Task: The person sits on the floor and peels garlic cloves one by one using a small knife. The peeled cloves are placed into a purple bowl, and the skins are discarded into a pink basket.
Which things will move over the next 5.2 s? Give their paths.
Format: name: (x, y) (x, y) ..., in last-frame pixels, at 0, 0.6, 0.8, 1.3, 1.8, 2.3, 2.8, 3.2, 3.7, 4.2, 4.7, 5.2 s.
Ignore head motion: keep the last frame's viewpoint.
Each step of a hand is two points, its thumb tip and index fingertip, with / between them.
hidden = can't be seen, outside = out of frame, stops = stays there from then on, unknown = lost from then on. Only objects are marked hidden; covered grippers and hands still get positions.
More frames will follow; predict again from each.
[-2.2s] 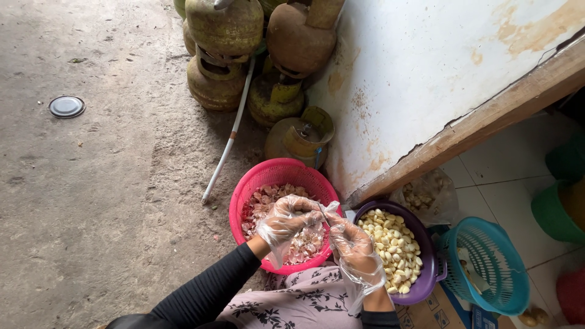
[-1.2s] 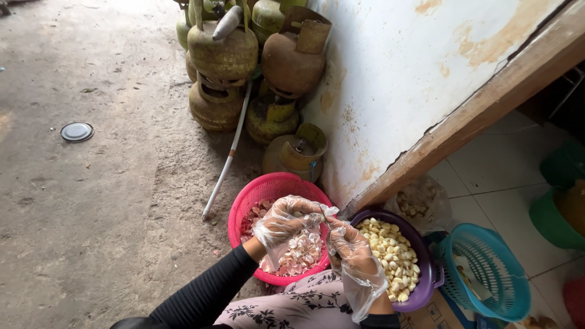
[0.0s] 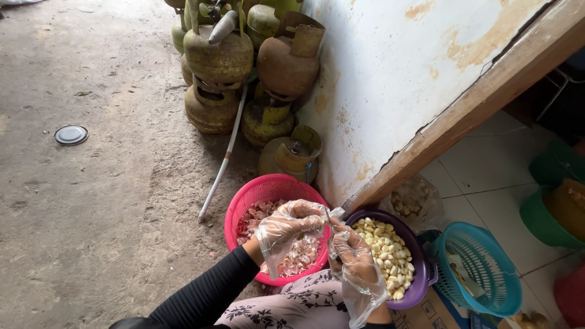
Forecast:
small knife: (330, 222) (328, 224) (331, 224) (329, 226) (344, 222) hidden hidden hidden hidden (352, 223) (363, 220) (357, 223)
garlic clove: hidden hidden hidden hidden hidden hidden (309, 239) (320, 233) (333, 225) (340, 226) (341, 229) (340, 231)
left hand: (317, 222)/(320, 213) (318, 220)/(318, 214) (319, 221)/(320, 215) (322, 224)/(326, 222) (316, 231)/(321, 220) (313, 228)/(316, 224) (318, 224)/(322, 226) (318, 235)/(325, 226) (326, 230)/(334, 223) (337, 239)/(344, 229) (332, 231)/(339, 229) (331, 227)/(331, 224)
right hand: (338, 238)/(331, 223) (333, 237)/(328, 222) (337, 237)/(332, 222) (337, 240)/(328, 226) (350, 235)/(342, 219) (322, 237)/(326, 223) (369, 230)/(372, 234) (398, 236)/(402, 228) (348, 236)/(348, 223) (337, 234)/(341, 226) (350, 230)/(343, 228) (345, 231)/(341, 229)

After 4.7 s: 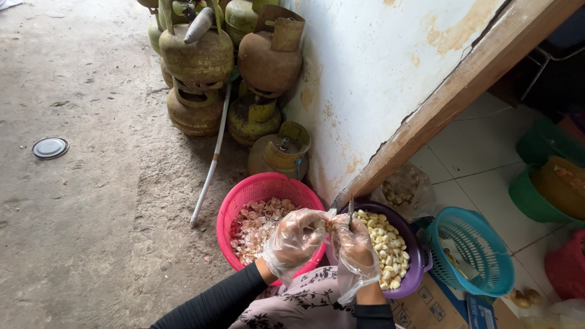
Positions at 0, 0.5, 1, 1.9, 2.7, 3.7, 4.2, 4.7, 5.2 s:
small knife: (351, 213) (346, 216) (344, 216) (310, 223) (316, 224) (314, 222) (316, 220) (322, 219) (326, 219)
garlic clove: (329, 224) (330, 226) (327, 224) (308, 224) (311, 221) (308, 217) (311, 216) (317, 214) (321, 213)
left hand: (319, 228)/(326, 224) (318, 223)/(318, 220) (319, 227)/(324, 221) (305, 225)/(309, 227) (304, 219)/(308, 219) (304, 216)/(306, 220) (308, 213)/(309, 217) (311, 210)/(315, 213) (319, 215)/(322, 209)
right hand: (339, 224)/(332, 223) (334, 225)/(330, 223) (333, 224)/(329, 219) (318, 236)/(310, 218) (323, 236)/(317, 225) (321, 235)/(315, 218) (322, 235)/(317, 219) (328, 230)/(323, 217) (333, 229)/(327, 218)

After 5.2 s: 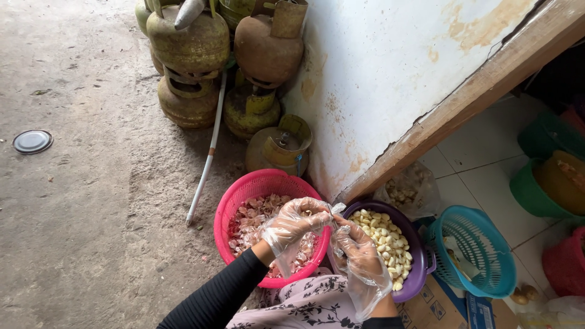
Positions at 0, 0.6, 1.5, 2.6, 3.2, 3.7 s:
left hand: (326, 218)/(328, 210) (318, 219)/(319, 207) (319, 217)/(318, 209) (319, 219)/(321, 212) (318, 218)/(319, 210) (312, 221)/(320, 211)

